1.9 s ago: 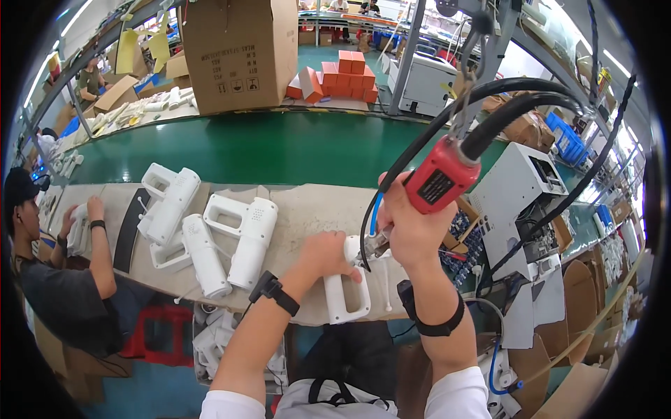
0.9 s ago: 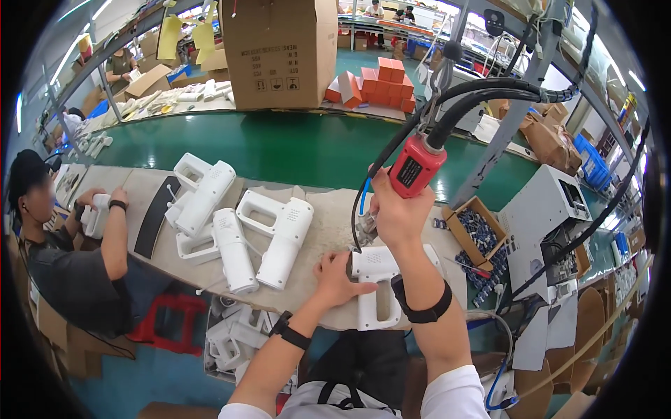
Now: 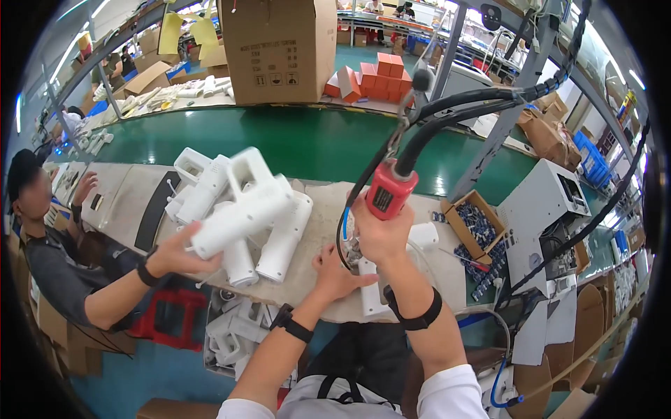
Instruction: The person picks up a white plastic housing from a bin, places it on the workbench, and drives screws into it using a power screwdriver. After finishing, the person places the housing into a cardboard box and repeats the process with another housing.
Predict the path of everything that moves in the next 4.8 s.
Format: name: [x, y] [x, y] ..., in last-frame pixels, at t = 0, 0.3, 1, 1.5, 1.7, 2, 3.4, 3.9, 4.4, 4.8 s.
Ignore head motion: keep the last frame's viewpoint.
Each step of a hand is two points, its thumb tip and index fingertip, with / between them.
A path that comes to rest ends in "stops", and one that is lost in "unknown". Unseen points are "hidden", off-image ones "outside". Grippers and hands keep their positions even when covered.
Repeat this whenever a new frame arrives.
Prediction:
red power screwdriver: [383, 203] [433, 195] [452, 204] [437, 215] [436, 217] [446, 206] [365, 153] [365, 153] [358, 169] [465, 225]
white plastic housing: [380, 267] [380, 265] [375, 238] [377, 227] [374, 227] [367, 227] [440, 387] hidden hidden hidden
white plastic housing: [244, 209] [244, 209] [244, 209] [244, 209] [244, 209] [244, 209] [263, 215] [271, 221] [295, 246] [386, 263]
left hand: [375, 281]/[350, 243] [377, 278]/[346, 237] [377, 270]/[348, 229] [371, 255]/[344, 217] [371, 255]/[345, 218] [367, 253]/[346, 216] [219, 257]/[214, 213] [232, 268]/[228, 231] [263, 288]/[245, 253] [333, 307]/[332, 274]
right hand: [353, 195]/[357, 202] [395, 182]/[396, 184] [421, 190]/[425, 192] [418, 206]/[422, 211] [417, 207]/[420, 211] [408, 199]/[409, 204] [488, 398]/[479, 386] outside [397, 187]/[418, 159] [500, 227]/[503, 224]

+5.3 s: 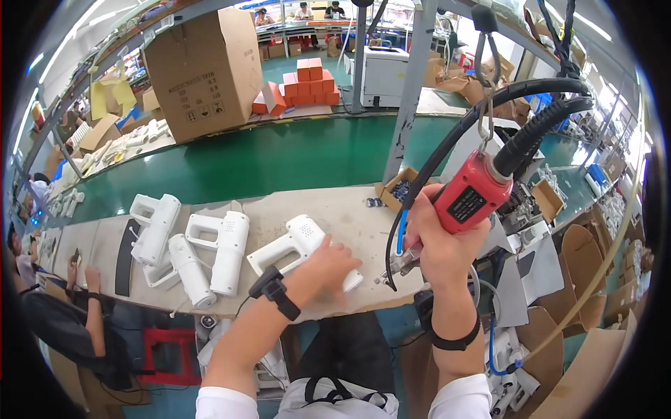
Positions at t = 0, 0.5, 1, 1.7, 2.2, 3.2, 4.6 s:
red power screwdriver: [456, 209] [422, 199] [402, 192] [426, 200] [420, 183] [382, 182] [341, 175]
white plastic housing: [304, 246] [303, 262] [304, 263] [306, 265] [307, 264] [317, 260] [320, 258]
left hand: [335, 302]/[353, 268] [353, 273]/[336, 254] [355, 271]/[339, 254] [352, 267]/[338, 249] [312, 287]/[299, 250] [330, 273]/[308, 246] [323, 273]/[296, 248]
right hand: [417, 197]/[420, 192] [379, 176]/[383, 174] [359, 181]/[365, 179] [370, 188]/[376, 188] [348, 170]/[355, 172] [315, 175]/[322, 177] [274, 169]/[280, 175]

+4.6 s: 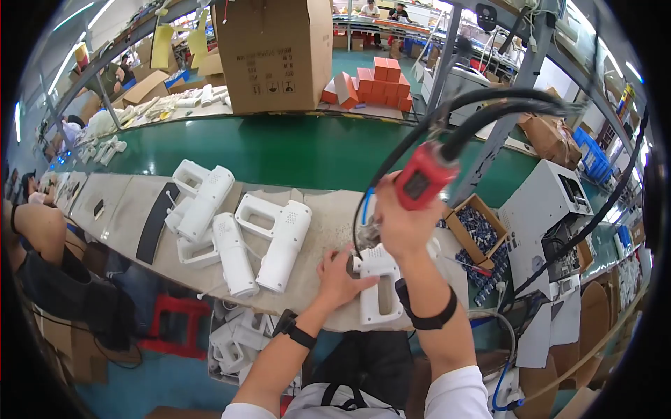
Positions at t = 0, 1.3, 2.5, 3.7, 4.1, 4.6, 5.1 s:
red power screwdriver: [414, 189] [399, 214] [469, 213] [515, 240] [473, 227] [469, 228] [398, 231]
white plastic housing: [382, 270] [385, 271] [376, 237] [384, 235] [380, 236] [375, 235] [363, 236]
left hand: [378, 284]/[352, 252] [380, 290]/[355, 248] [372, 264]/[348, 228] [371, 278]/[387, 270] [374, 257]/[356, 248] [370, 260]/[355, 250] [363, 258]/[354, 241]
right hand: [382, 176]/[386, 183] [375, 203]/[377, 212] [434, 202]/[435, 203] [475, 216]/[474, 218] [441, 213]/[443, 217] [427, 214]/[429, 218] [368, 224]/[371, 228]

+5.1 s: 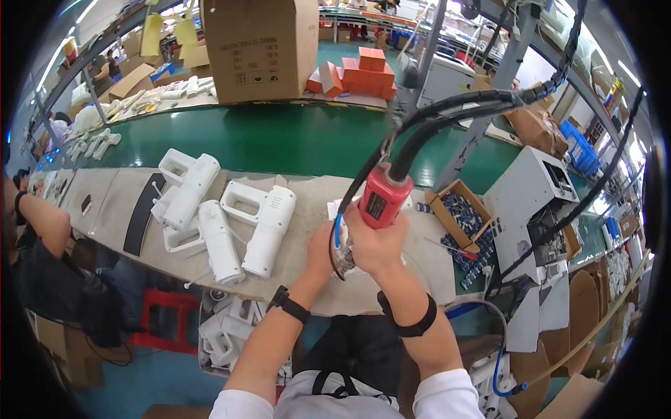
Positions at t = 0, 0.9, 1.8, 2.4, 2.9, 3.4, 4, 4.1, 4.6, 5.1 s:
red power screwdriver: [377, 209] [446, 193] [471, 210] [421, 282] [380, 244] [393, 263] [475, 192] [467, 192] [393, 167] [393, 167]
white plastic housing: [346, 222] [356, 223] [353, 226] [358, 232] [358, 230] [355, 230] [349, 236] [342, 237] [274, 286] [330, 355]
left hand: [346, 244]/[337, 227] [351, 248]/[335, 239] [344, 247]/[330, 235] [356, 263]/[343, 254] [358, 266]/[344, 254] [356, 263]/[344, 254] [336, 244]/[325, 236] [329, 243]/[319, 236] [252, 316]/[238, 298] [281, 375]/[283, 357]
right hand: [348, 203]/[350, 207] [412, 185]/[413, 191] [437, 204]/[434, 210] [440, 297]/[439, 279] [393, 282]/[392, 256] [343, 277]/[357, 266] [452, 182]/[461, 173] [449, 191]/[459, 179] [360, 300]/[367, 280] [362, 375]/[355, 350]

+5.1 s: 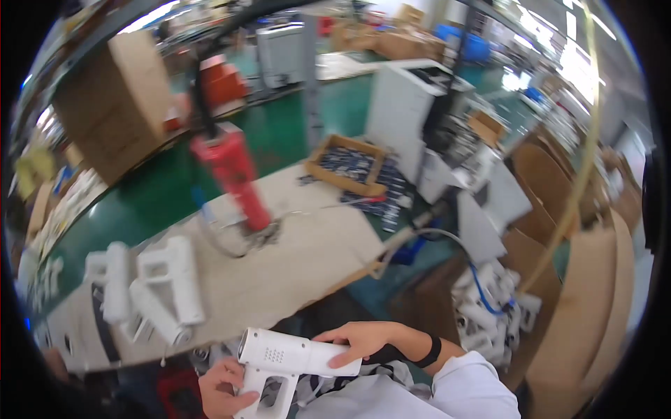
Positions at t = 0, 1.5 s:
red power screwdriver: [233, 178] [243, 168]
white plastic housing: [180, 274] [230, 267]
left hand: [258, 400]/[246, 384] [274, 269]/[260, 237]
right hand: [335, 364]/[320, 343] [209, 186]/[243, 133]

